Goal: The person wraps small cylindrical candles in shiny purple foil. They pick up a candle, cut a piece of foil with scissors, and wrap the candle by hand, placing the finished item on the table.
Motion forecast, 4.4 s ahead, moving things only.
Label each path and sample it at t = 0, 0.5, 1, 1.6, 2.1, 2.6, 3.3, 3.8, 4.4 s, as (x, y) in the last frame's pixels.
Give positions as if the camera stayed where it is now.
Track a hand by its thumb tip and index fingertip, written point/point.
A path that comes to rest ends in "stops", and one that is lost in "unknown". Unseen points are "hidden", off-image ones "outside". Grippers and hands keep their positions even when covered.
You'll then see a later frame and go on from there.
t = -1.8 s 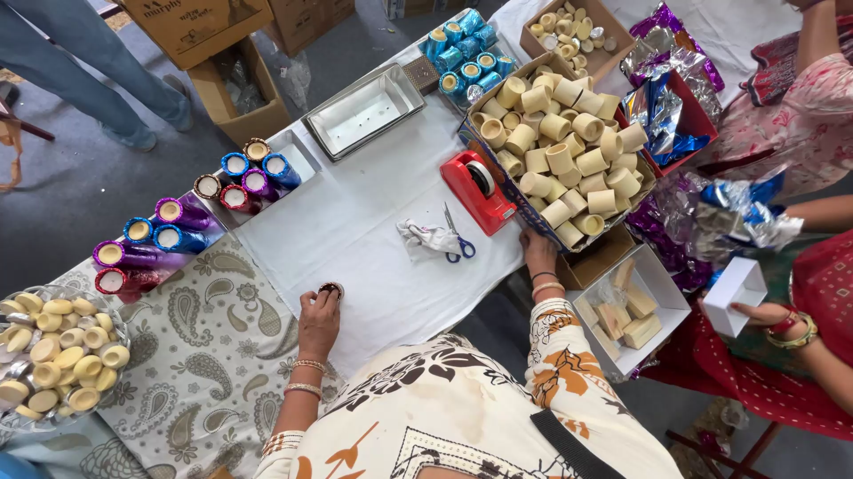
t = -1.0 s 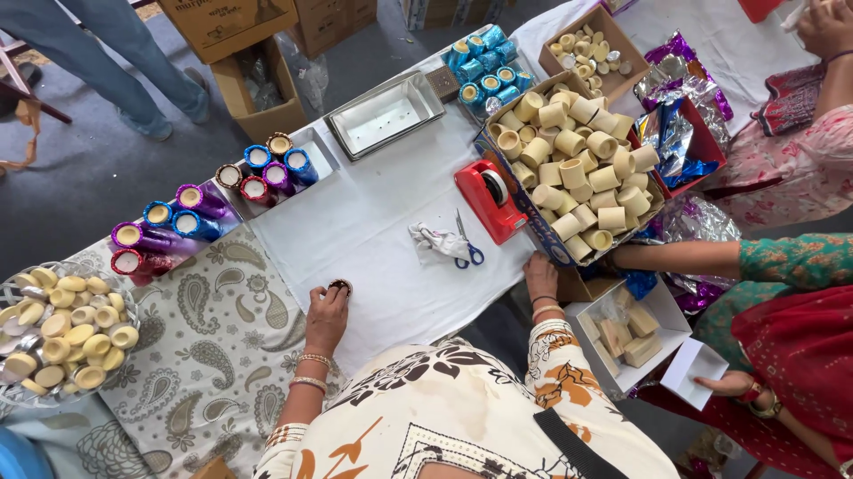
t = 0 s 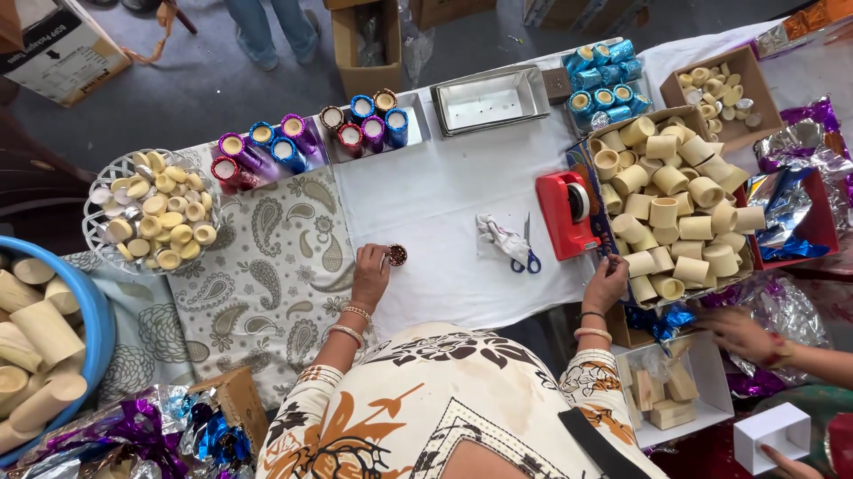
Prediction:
left hand: (387, 260)/(387, 251) (400, 267)/(398, 255) (397, 266)/(399, 253) (394, 265)/(398, 253) (395, 263)/(401, 254) (398, 267)/(408, 254) (397, 266)/(402, 255) (405, 268)/(403, 261) (405, 257)/(403, 257)
right hand: (606, 258)/(612, 256) (599, 252)/(601, 244) (585, 226)/(588, 226) (585, 233)/(589, 229) (585, 242)/(592, 243) (504, 261)/(503, 263) (411, 245)/(413, 246) (417, 238)/(418, 242) (418, 246)/(421, 249)

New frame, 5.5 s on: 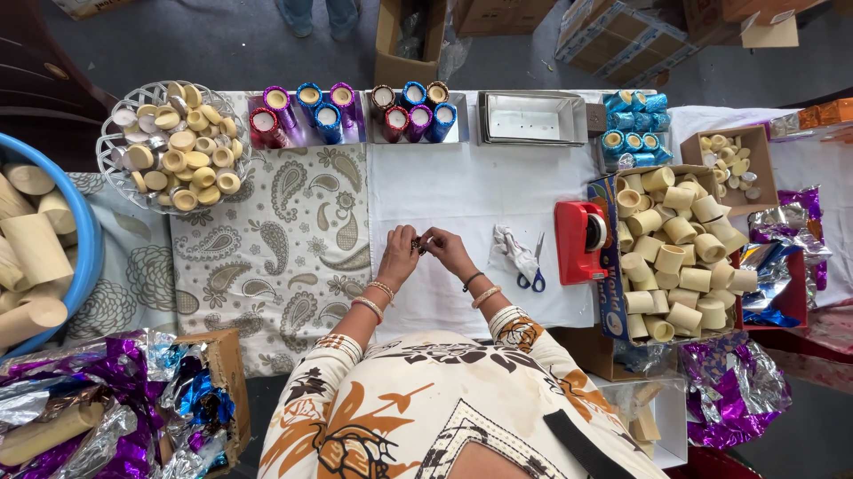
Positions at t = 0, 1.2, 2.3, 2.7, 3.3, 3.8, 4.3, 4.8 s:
left hand: (416, 248)/(414, 235) (414, 245)/(413, 234) (415, 253)/(427, 244) (416, 255)/(426, 247) (413, 249)/(425, 238) (416, 242)/(420, 228) (406, 247)/(406, 238) (397, 235)/(401, 235)
right hand: (424, 243)/(422, 241) (417, 235)/(421, 230) (428, 253)/(428, 244) (431, 254)/(429, 240) (440, 256)/(437, 236) (441, 259)/(442, 246) (438, 272)/(438, 255) (441, 271)/(440, 256)

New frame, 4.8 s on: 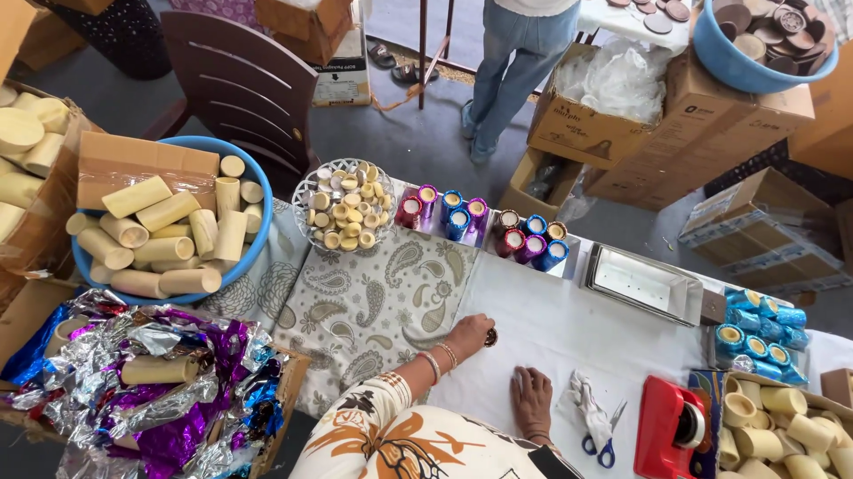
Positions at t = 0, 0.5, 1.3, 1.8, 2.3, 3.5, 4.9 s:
small silvery-white disc: hidden hidden (358, 189) (471, 316) (496, 332) (495, 330) hidden
left hand: (485, 329)/(489, 331) (397, 221)/(397, 224) (366, 184)/(359, 183) (475, 318)/(474, 320) (498, 327)/(496, 327) (483, 343)/(490, 330) (375, 208)/(368, 206)

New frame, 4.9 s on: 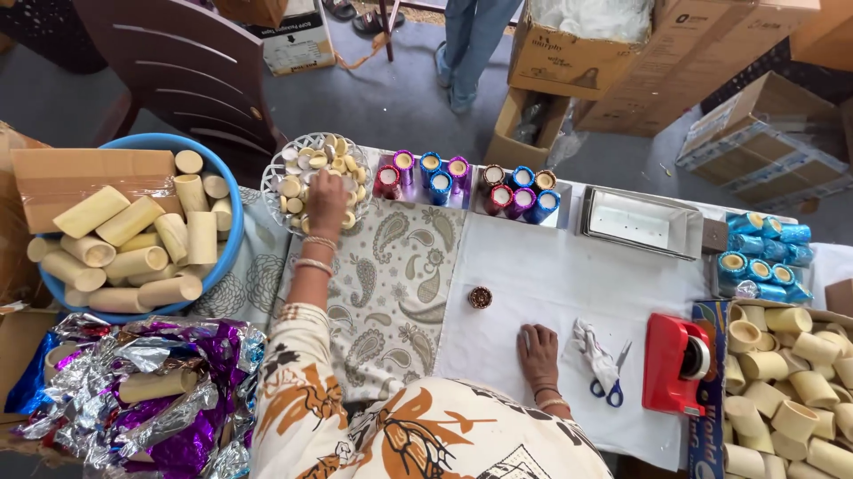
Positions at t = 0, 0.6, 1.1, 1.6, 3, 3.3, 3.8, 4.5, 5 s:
brown foil-wrapped candle: (478, 298) (478, 298) (478, 298) (482, 295) (479, 293) (479, 291) (502, 273) (547, 231) (540, 240)
small cream round lid: hidden hidden (464, 282) (487, 292) (483, 291) (483, 289) (507, 271) (551, 229) (543, 239)
left hand: (344, 186)/(336, 185) (358, 228)/(345, 210) (467, 294)/(468, 278) (483, 307)/(487, 292) (471, 304)/(477, 291) (483, 308)/(484, 270) (502, 284)/(507, 249) (545, 244)/(549, 210) (476, 361)/(484, 327)

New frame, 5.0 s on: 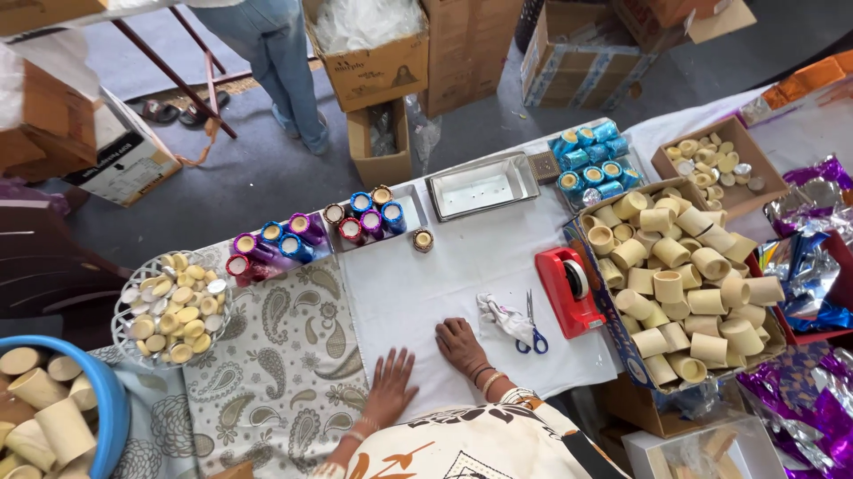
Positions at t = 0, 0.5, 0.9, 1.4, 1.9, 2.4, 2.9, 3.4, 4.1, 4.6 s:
crumpled white cloth: (505, 317) (505, 317) (495, 329) (469, 336) (474, 327) (462, 348) (281, 389) (378, 386) (367, 389) (392, 382)
bare cream cylindrical candle: outside outside outside outside outside (52, 463) (322, 358) (343, 366) (351, 369) (357, 388)
left hand: (421, 387)/(412, 352) (387, 445)/(382, 414) (344, 430)/(345, 429) (171, 457)/(171, 450) outside (74, 473)/(20, 473) (339, 375)/(323, 368) (338, 392)/(314, 369) (356, 394)/(330, 381) (354, 414)/(371, 391)
right hand: (437, 338)/(437, 326) (442, 351)/(439, 340) (494, 339)/(484, 327) (495, 369)/(487, 361) (484, 334)/(486, 329) (458, 332)/(463, 326) (299, 401)/(275, 381) (370, 356)/(365, 353) (364, 347)/(368, 351) (389, 313)/(382, 331)

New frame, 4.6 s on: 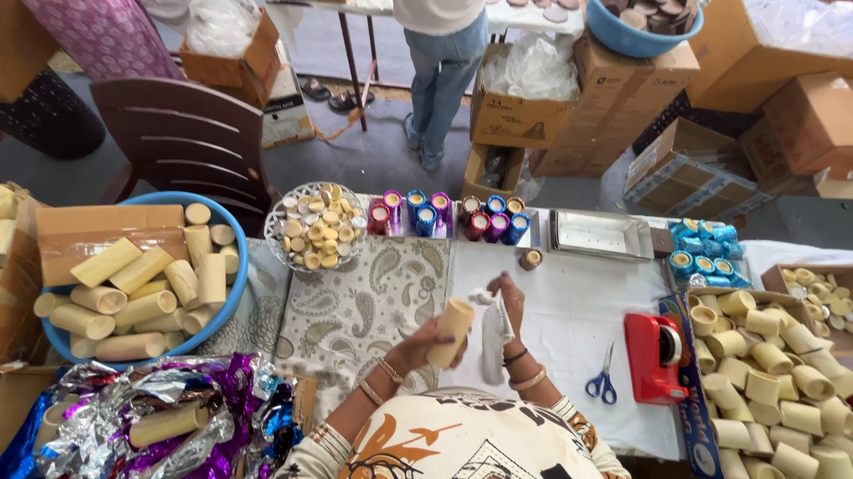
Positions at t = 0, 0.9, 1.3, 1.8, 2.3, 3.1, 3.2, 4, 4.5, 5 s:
crumpled white cloth: (494, 330) (469, 366) (499, 314) (482, 316) (495, 327) (499, 350) (498, 353) (496, 304) (475, 319) (470, 318)
bare cream cylindrical candle: (450, 333) (477, 321) (470, 309) (471, 320) (477, 326) (466, 316) (463, 307) (456, 303) stops
left hand: (454, 344)/(468, 335) (493, 334)/(474, 303) (476, 323)/(464, 298) (476, 335)/(470, 305) (475, 353)/(481, 330) (466, 333)/(467, 306) (472, 327)/(467, 299) (412, 380)/(411, 372) (321, 411)/(319, 412) (261, 422)/(252, 423)
right hand: (505, 275)/(492, 289) (461, 290)/(439, 297) (524, 277)/(513, 284) (486, 320)/(481, 309) (491, 325)/(492, 315) (502, 346)/(505, 342) (510, 344)/(516, 341) (511, 311)/(513, 298) (489, 312)/(491, 304) (440, 326)/(440, 321)

